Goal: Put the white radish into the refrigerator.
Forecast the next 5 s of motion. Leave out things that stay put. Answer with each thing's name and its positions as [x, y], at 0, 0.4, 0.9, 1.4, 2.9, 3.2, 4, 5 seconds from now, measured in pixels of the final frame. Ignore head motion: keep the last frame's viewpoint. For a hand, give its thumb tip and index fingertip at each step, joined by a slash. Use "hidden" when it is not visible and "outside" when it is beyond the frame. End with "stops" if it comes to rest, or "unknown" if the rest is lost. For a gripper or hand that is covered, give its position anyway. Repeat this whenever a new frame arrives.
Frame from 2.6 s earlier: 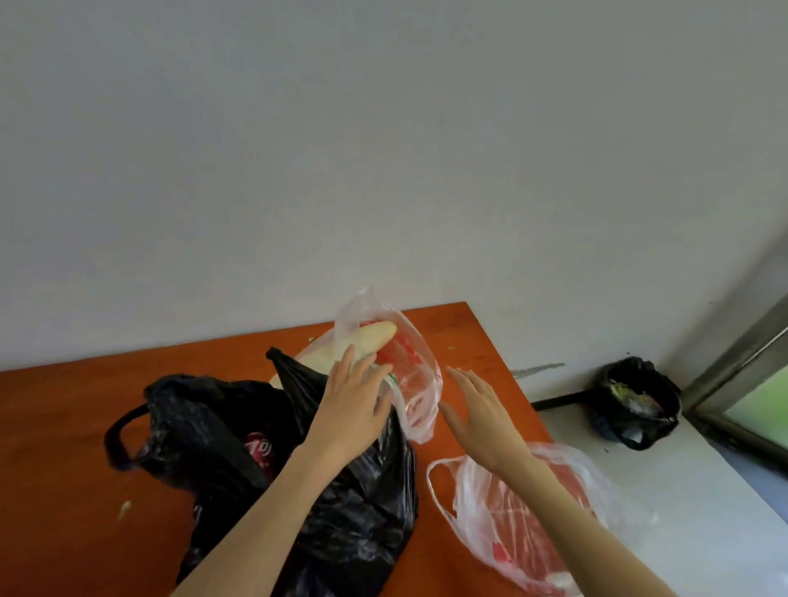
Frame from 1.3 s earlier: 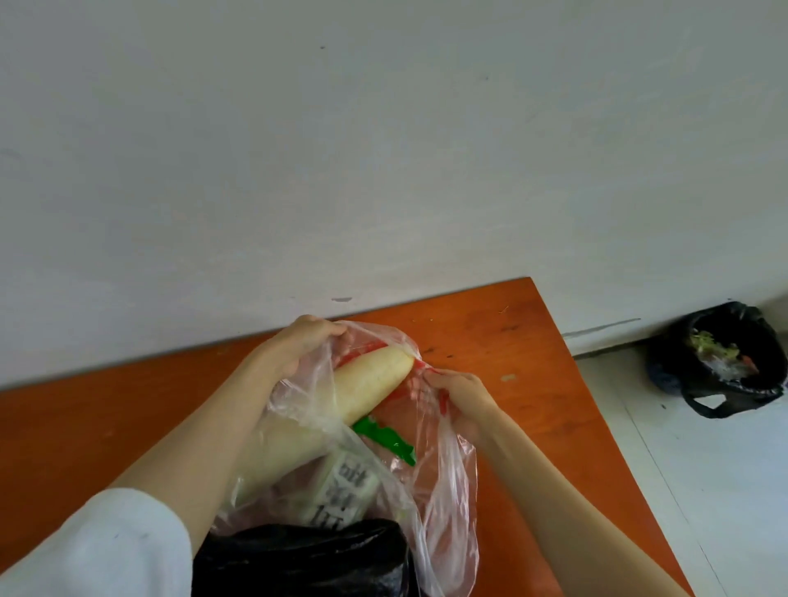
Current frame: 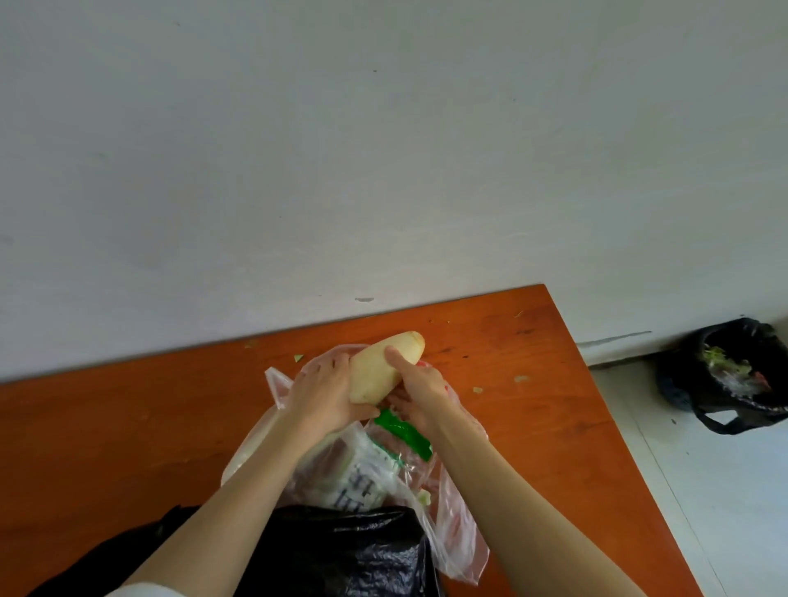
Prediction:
white radish: [351, 391] [342, 357] [374, 255] outside hidden hidden hidden hidden
left hand: [385, 413]/[365, 346] [376, 384]/[324, 325] [424, 291]/[341, 216] unknown
right hand: [382, 350]/[389, 366] [389, 347]/[375, 338] [384, 425]/[427, 314] unknown

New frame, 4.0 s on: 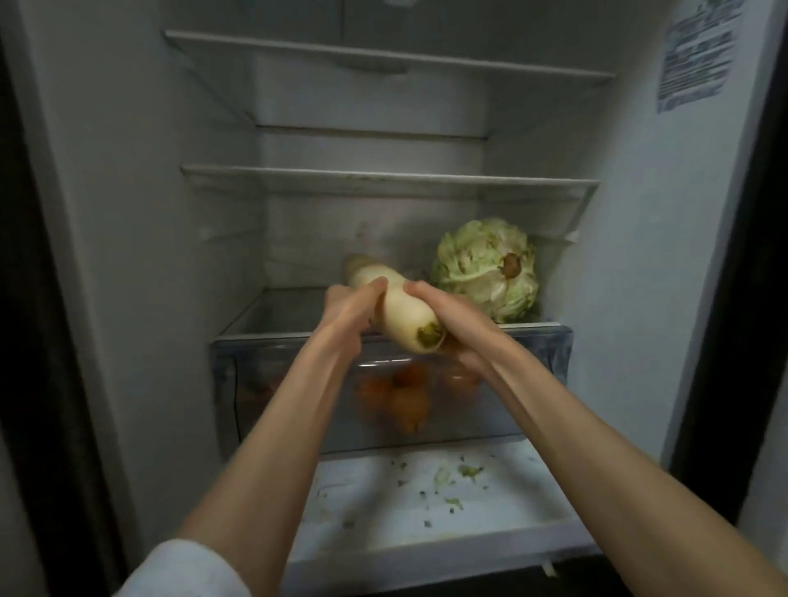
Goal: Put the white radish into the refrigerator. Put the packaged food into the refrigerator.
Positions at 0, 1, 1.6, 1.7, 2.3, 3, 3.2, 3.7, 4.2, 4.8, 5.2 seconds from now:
white radish: [396, 305] [395, 304] [397, 294] [398, 293] [362, 285] stops
left hand: [384, 279]/[373, 294] [388, 281]/[391, 288] [391, 279]/[387, 279] [394, 285]/[389, 280] [408, 441]/[390, 382] unknown
right hand: [398, 285]/[401, 302] [392, 297]/[398, 281] [406, 296]/[414, 278] [415, 303]/[423, 282] [460, 451]/[451, 385] unknown

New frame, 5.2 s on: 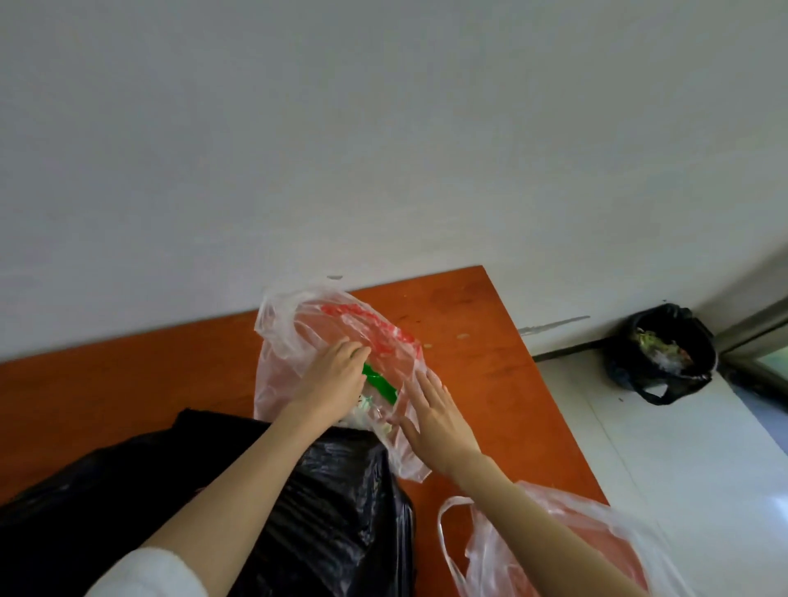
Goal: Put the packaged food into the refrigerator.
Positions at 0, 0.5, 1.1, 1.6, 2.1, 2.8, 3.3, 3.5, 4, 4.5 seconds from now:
green and white food packet: [367, 396] [367, 395] [376, 350] [500, 363] outside hidden hidden hidden hidden hidden
clear plastic bag with red print: [341, 369] [346, 374] [364, 379] stops
left hand: [367, 369]/[373, 337] [359, 368]/[361, 369] [356, 297]/[364, 300] [465, 243]/[471, 251] outside unknown
right hand: [392, 412]/[407, 366] [399, 412]/[410, 381] [387, 376]/[392, 340] [491, 389]/[503, 386] outside unknown

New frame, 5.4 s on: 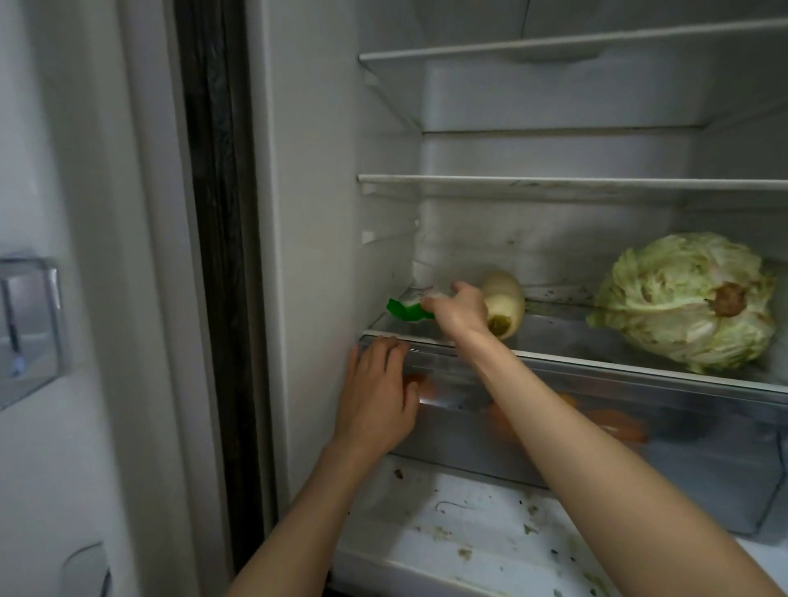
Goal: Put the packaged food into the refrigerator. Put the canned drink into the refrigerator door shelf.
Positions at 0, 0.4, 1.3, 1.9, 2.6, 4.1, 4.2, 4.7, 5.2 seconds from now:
green and white food packet: [416, 305] [410, 307] [424, 328] [424, 328] hidden hidden hidden hidden hidden
left hand: [411, 383]/[401, 350] [415, 376]/[404, 353] [434, 463]/[423, 391] unknown
right hand: [427, 298]/[447, 291] [424, 310]/[425, 308] [508, 465]/[506, 400] unknown

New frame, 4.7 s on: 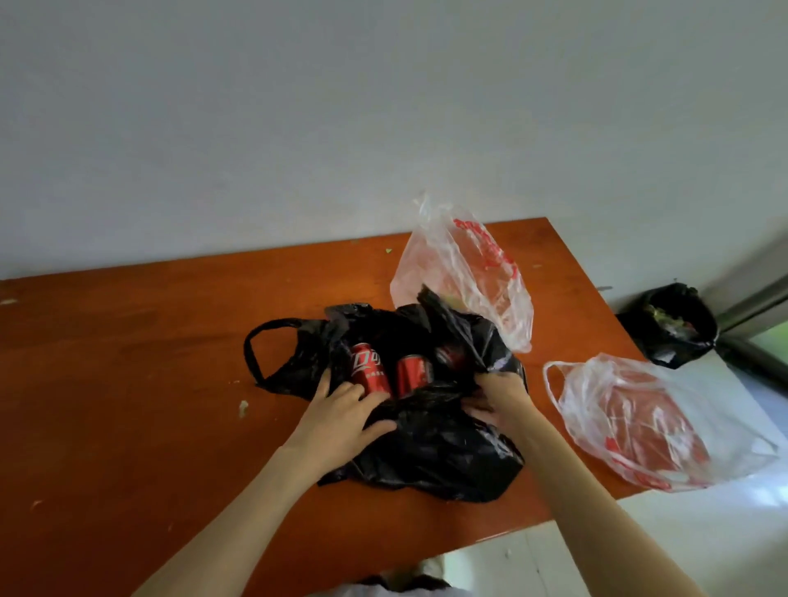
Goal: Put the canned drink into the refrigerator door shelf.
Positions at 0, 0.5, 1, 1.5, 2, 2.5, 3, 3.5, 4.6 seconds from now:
black plastic bag: [400, 400] [412, 407] [420, 408] [433, 412] [445, 420] [440, 423] [447, 421] [446, 415] [446, 391]
left hand: [399, 418]/[385, 386] [367, 411]/[353, 411] [384, 489]/[369, 488] [421, 480]/[399, 437] [419, 517]/[421, 515] [380, 562]/[398, 523] [426, 406]/[422, 392] [417, 343]/[418, 345] [475, 333]/[482, 338]
right hand: [474, 379]/[465, 381] [541, 379]/[529, 372] [509, 403]/[510, 417] [541, 457]/[526, 454] [533, 427]/[558, 407] [551, 423]/[547, 440] [501, 389]/[529, 339] [518, 352]/[504, 351] [502, 348]/[500, 335]

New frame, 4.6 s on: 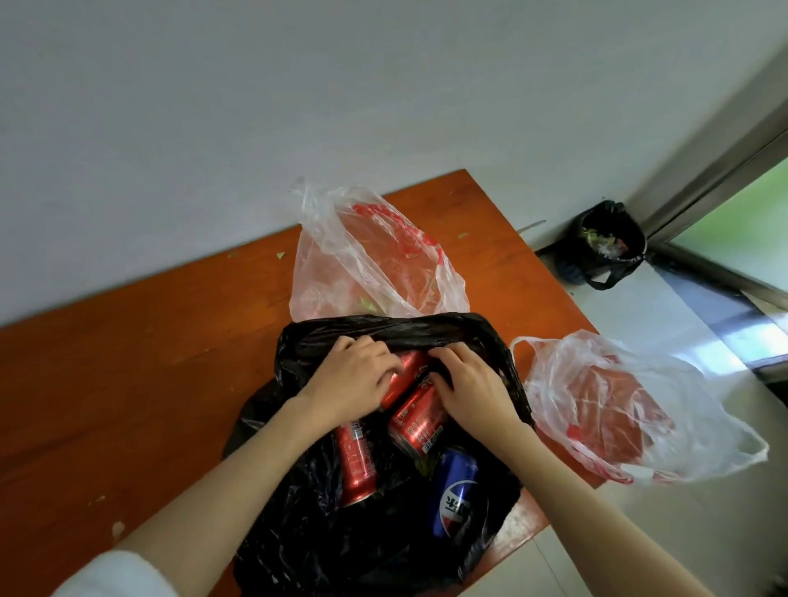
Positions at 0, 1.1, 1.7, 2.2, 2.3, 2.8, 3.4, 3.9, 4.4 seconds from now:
red cola can: [401, 375] [389, 379] [375, 417] outside outside hidden hidden hidden hidden
red cola can: [419, 416] [420, 410] [431, 455] outside outside hidden hidden hidden hidden
left hand: [396, 366]/[407, 364] [403, 390]/[372, 384] [387, 424]/[382, 413] outside outside unknown
right hand: [433, 369]/[429, 350] [409, 388]/[426, 400] [439, 432]/[424, 435] outside outside unknown

